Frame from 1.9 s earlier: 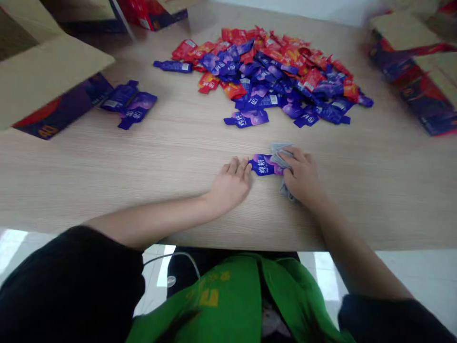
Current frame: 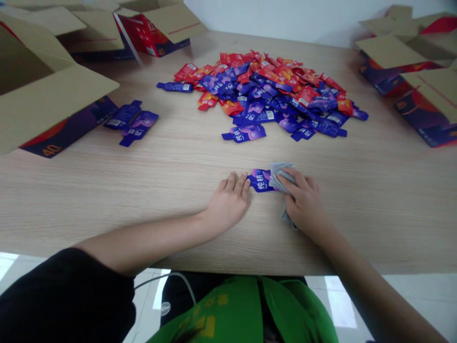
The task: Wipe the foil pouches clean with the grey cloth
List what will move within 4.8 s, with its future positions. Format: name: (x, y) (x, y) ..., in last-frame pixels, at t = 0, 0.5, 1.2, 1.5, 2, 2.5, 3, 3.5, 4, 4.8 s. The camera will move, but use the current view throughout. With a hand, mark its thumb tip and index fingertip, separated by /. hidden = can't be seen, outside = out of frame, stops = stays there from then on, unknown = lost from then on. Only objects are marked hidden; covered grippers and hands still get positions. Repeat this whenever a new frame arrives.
grey cloth: (281, 178) (268, 179) (285, 172) (255, 172) (291, 178) (263, 179) (286, 176) (289, 187) (254, 174) (274, 168)
purple foil pouch: (265, 180) (254, 182) (266, 181) (271, 180) (268, 181) (266, 181) (266, 181) (267, 181) (279, 178) (264, 180)
right hand: (289, 194)/(274, 178) (281, 193)/(262, 181) (291, 183)/(275, 169) (259, 189)/(247, 173) (297, 187)/(285, 172) (271, 194)/(256, 182) (293, 188)/(279, 173) (298, 197)/(281, 188) (263, 190)/(248, 174) (279, 182)/(267, 163)

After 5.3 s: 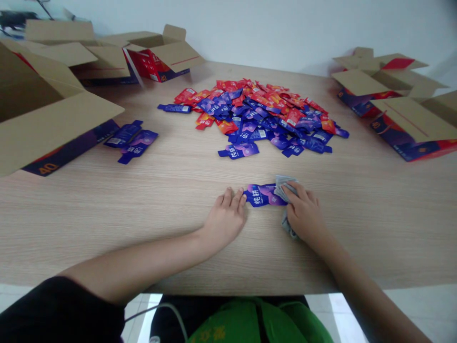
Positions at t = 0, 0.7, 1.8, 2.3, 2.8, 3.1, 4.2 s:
grey cloth: (284, 191) (264, 189) (291, 193) (254, 195) (297, 205) (294, 202) (252, 185)
purple foil pouch: (264, 194) (255, 196) (266, 195) (274, 189) (265, 194) (268, 193) (278, 190)
left hand: (238, 212)/(243, 198) (238, 211)/(243, 198) (237, 212)/(242, 197) (239, 211)/(243, 198) (250, 203)/(242, 198) (255, 202)/(249, 186) (244, 210)/(245, 195)
right hand: (290, 204)/(278, 188) (270, 205)/(257, 191) (298, 204)/(283, 191) (266, 209)/(248, 196) (305, 210)/(290, 197) (292, 209)/(290, 192) (254, 202)/(245, 185)

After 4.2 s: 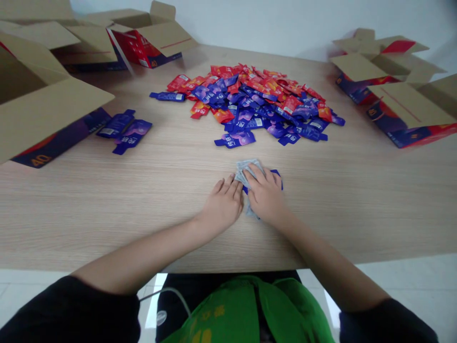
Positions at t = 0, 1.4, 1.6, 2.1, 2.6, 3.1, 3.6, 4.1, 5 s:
grey cloth: (248, 172) (275, 184) (282, 187) (258, 179) (284, 182) (254, 176) (282, 182) (264, 175) (265, 182)
purple foil pouch: (273, 177) (258, 186) (263, 186) (257, 191) (264, 185) (262, 186) (263, 185) (258, 187) (254, 190)
left hand: (240, 197)/(241, 183) (251, 212)/(242, 185) stops
right hand: (249, 189)/(241, 173) (282, 200)/(271, 183) (290, 196)/(279, 181) (264, 195)/(254, 178) (291, 189)/(280, 175) (259, 192)/(249, 176) (289, 193)/(279, 175) (268, 186)/(257, 175) (271, 198)/(259, 181)

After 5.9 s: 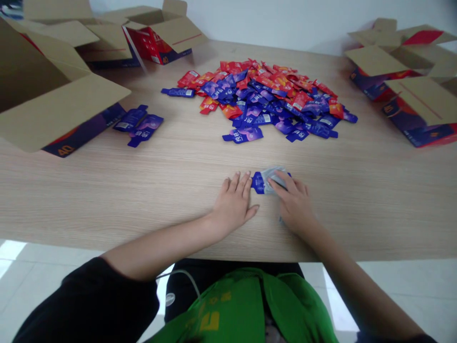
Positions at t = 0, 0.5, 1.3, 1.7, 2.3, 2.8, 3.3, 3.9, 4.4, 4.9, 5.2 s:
grey cloth: (273, 181) (291, 178) (295, 184) (258, 172) (283, 174) (279, 174) (276, 167) (290, 178) (252, 171) (291, 178) (274, 169)
purple foil pouch: (260, 183) (272, 182) (271, 181) (284, 179) (269, 181) (267, 183) (266, 181) (271, 180) (281, 179) (272, 179) (266, 182)
right hand: (281, 197)/(266, 182) (298, 191)/(279, 176) (304, 192)/(285, 177) (258, 187)/(252, 171) (288, 186)/(282, 161) (283, 189)/(276, 171) (281, 182)/(272, 163) (292, 194)/(284, 175) (259, 186)/(247, 171) (295, 191)/(287, 175) (280, 184)/(270, 166)

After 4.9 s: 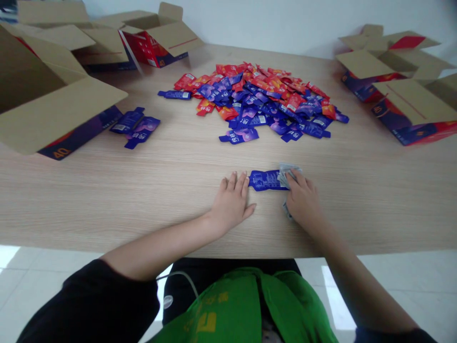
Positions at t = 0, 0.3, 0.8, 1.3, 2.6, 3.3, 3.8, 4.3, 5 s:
grey cloth: (287, 178) (270, 170) (282, 177) (253, 172) (288, 179) (261, 171) (284, 178) (276, 181) (257, 177)
purple foil pouch: (268, 179) (262, 182) (265, 180) (279, 178) (268, 180) (256, 185) (267, 180) (260, 181) (276, 176)
right hand: (291, 191)/(283, 175) (276, 184)/(266, 167) (286, 191)/(277, 175) (258, 189)/(248, 173) (289, 190)/(282, 173) (263, 186)/(256, 169) (289, 183)/(280, 167) (279, 192)/(268, 180) (265, 190)/(250, 180)

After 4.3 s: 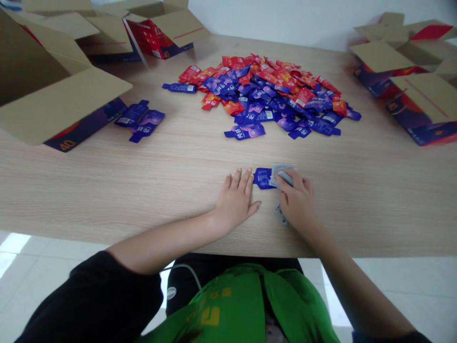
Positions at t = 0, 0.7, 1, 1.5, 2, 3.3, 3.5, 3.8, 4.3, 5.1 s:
grey cloth: (282, 178) (263, 174) (290, 179) (259, 170) (295, 180) (266, 171) (264, 171) (296, 178) (260, 171) (268, 177)
purple foil pouch: (265, 178) (282, 173) (271, 177) (285, 174) (274, 177) (263, 183) (262, 184) (274, 177) (285, 175) (273, 175)
right hand: (285, 190)/(273, 177) (270, 187)/(255, 177) (296, 192)/(282, 178) (269, 182)/(255, 169) (299, 188)/(288, 176) (276, 180)/(258, 168) (270, 183)/(258, 171) (300, 185)/(290, 173) (265, 185)/(254, 172) (277, 189)/(264, 177)

